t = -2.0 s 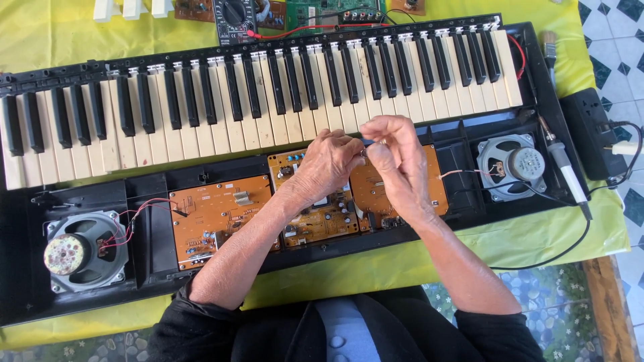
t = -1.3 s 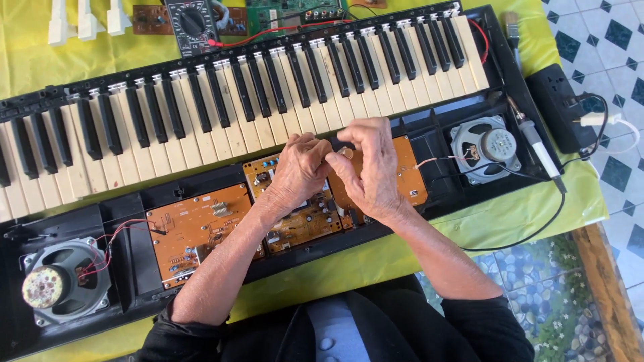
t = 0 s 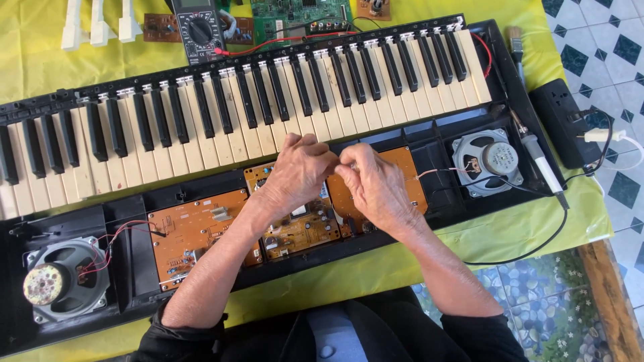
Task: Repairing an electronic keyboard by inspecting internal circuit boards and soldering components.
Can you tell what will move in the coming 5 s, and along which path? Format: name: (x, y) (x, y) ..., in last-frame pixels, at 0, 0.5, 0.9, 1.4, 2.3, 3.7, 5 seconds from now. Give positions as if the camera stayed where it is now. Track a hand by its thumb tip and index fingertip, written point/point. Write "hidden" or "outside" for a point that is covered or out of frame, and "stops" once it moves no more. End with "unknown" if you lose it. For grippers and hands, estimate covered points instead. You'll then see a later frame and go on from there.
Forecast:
clear-handled tester screwdriver: (347, 166) (354, 176) (372, 164) (409, 164) (393, 152) (422, 161) hidden
small brown circuit board with three knobs: (373, 8) (373, 8) (373, 8) (373, 8) (373, 8) (373, 8) outside
left hand: (332, 171)/(326, 175) (321, 156)/(329, 119) (329, 146)/(335, 88) (330, 135)/(332, 86) (339, 115)/(344, 91) (375, 122)/(374, 117) (387, 139)/(383, 82)
right hand: (341, 165)/(346, 163) (354, 178)/(360, 173) (381, 153)/(383, 151) (424, 161)/(432, 159) (399, 152)/(405, 146) (434, 159)/(439, 159) outside

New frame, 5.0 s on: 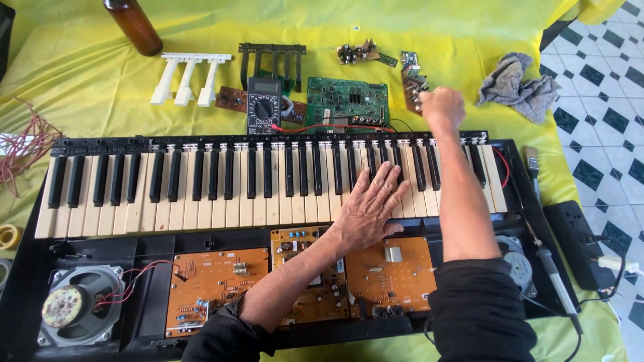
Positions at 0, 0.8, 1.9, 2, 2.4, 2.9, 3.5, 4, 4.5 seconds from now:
clear-handled tester screwdriver: hidden (417, 227) (368, 223) (368, 224) (334, 264) (309, 264) (294, 257) (300, 251) (308, 250)
small brown circuit board with three knobs: (415, 92) (313, 224) (285, 230) (286, 230) (292, 230) stops
left hand: (405, 230)/(409, 181) (299, 258)/(266, 190) (263, 254)/(247, 213) (264, 256)/(254, 213) (268, 257)/(267, 211) (265, 254)/(269, 212) (269, 254)/(268, 212) (270, 251)/(264, 214) (270, 246)/(265, 212)
right hand: (424, 94)/(428, 102) (335, 239)/(350, 226) (304, 231)/(312, 223) (302, 231)/(309, 223) (322, 271)/(311, 249) (295, 268)/(297, 264) (290, 260)/(287, 254) (291, 245)/(297, 242) (299, 243)/(314, 239)

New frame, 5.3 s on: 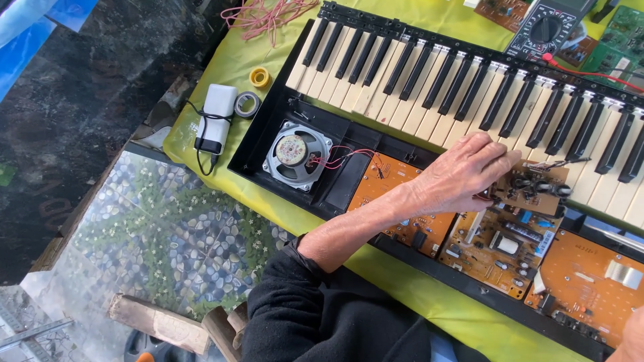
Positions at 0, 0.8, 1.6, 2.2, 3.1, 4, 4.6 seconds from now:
clear-handled tester screwdriver: hidden hidden hidden hidden (591, 270) outside outside
small brown circuit board with three knobs: (529, 187) (581, 197) (618, 234) (610, 206) (638, 208) (624, 215) (616, 225)
left hand: (491, 198)/(516, 157) (543, 239)/(545, 168) (554, 267)/(561, 196) (572, 255)/(577, 181) (587, 246)/(605, 175) (556, 233)/(622, 174) (552, 235)/(616, 185)
right hand: (634, 234)/(616, 218) (566, 227)/(563, 201) (567, 272)/(623, 201) (559, 243)/(609, 200) (635, 227)/(637, 183) outside (638, 255)/outside

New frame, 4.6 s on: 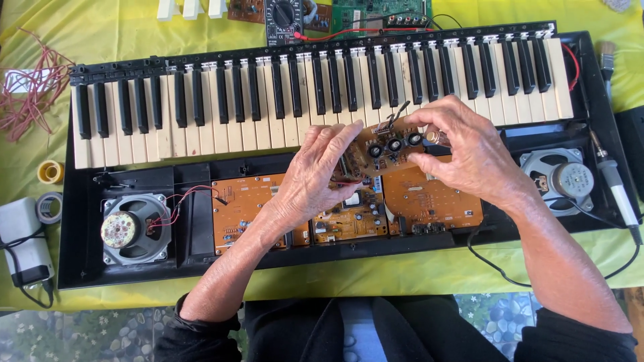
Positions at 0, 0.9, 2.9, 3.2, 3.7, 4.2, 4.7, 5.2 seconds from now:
clear-handled tester screwdriver: (433, 135) (508, 59) hidden (460, 188) (506, 226) (533, 228) (519, 226) (510, 228)
small brown circuit board with three knobs: (382, 149) (433, 65) (418, 10) (418, 10) hidden hidden hidden hidden
left hand: (360, 178)/(355, 124) (358, 170)/(334, 101) (275, 213)/(264, 196) (244, 234)/(235, 219) (243, 245)/(262, 247) (295, 245)/(303, 242) (306, 243)/(315, 240) (309, 242)/(317, 239)
right hand: (413, 160)/(409, 119) (482, 75)/(485, 73) (449, 101)/(433, 85) (424, 191)/(430, 164) (505, 230)/(511, 233) (534, 234)/(535, 229) (519, 233)/(511, 226) (511, 232)/(506, 233)

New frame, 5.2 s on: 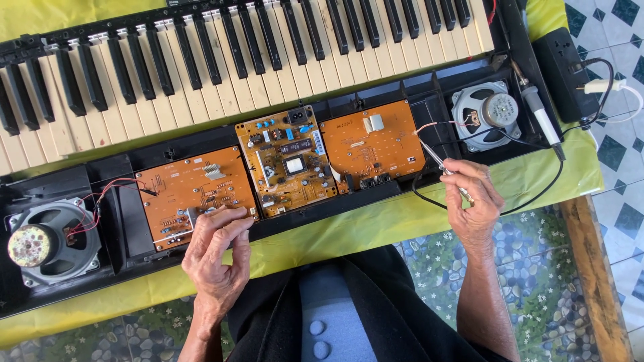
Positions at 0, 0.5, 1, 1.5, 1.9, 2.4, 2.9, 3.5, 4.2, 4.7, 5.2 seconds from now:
clear-handled tester screwdriver: (446, 171) (432, 169) (333, 194) (293, 254) (275, 255) (270, 235) (264, 227) (310, 206) (279, 227) (282, 233) (279, 234)
left hand: (243, 223)/(252, 219) (240, 229)/(248, 220) (263, 225)/(264, 208) (264, 237)/(265, 211) (243, 238)/(244, 213) (242, 226)/(237, 210) (215, 221)/(222, 208) (224, 215)/(226, 205) (218, 219)/(228, 204) (216, 224)/(231, 208) (212, 221)/(229, 208)
right hand: (447, 175)/(443, 177) (436, 176)/(448, 171) (332, 207)/(336, 187) (267, 258)/(263, 236) (254, 256)/(249, 246) (257, 241)/(259, 228) (246, 225)/(249, 217) (305, 222)/(298, 195) (288, 231)/(278, 217) (283, 235)/(271, 221) (275, 239)/(272, 222)

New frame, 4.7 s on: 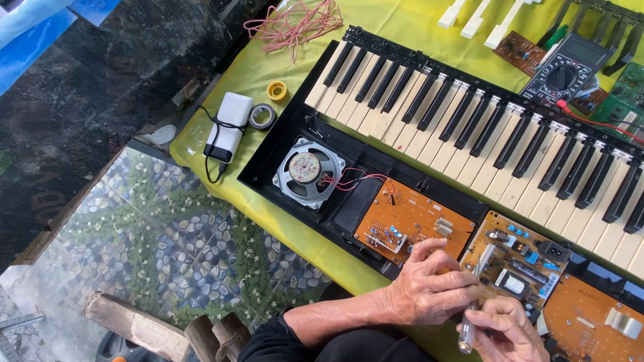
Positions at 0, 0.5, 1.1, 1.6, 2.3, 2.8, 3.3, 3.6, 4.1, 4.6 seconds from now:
clear-handled tester screwdriver: (468, 329) (466, 327) (472, 336) (486, 343) outside outside outside outside outside hidden
left hand: (464, 290)/(481, 289) (467, 287)/(481, 288) (481, 311)/(486, 301) (509, 324)/(509, 308) (494, 313)/(498, 301) (497, 314)/(498, 304) (498, 314)/(499, 306) (496, 314)/(497, 306) (494, 314)/(494, 305) (490, 311)/(492, 302)
right hand: (466, 329)/(469, 311) (457, 326)/(467, 312) (458, 326)/(475, 323) (478, 339)/(481, 325) outside outside outside outside outside outside

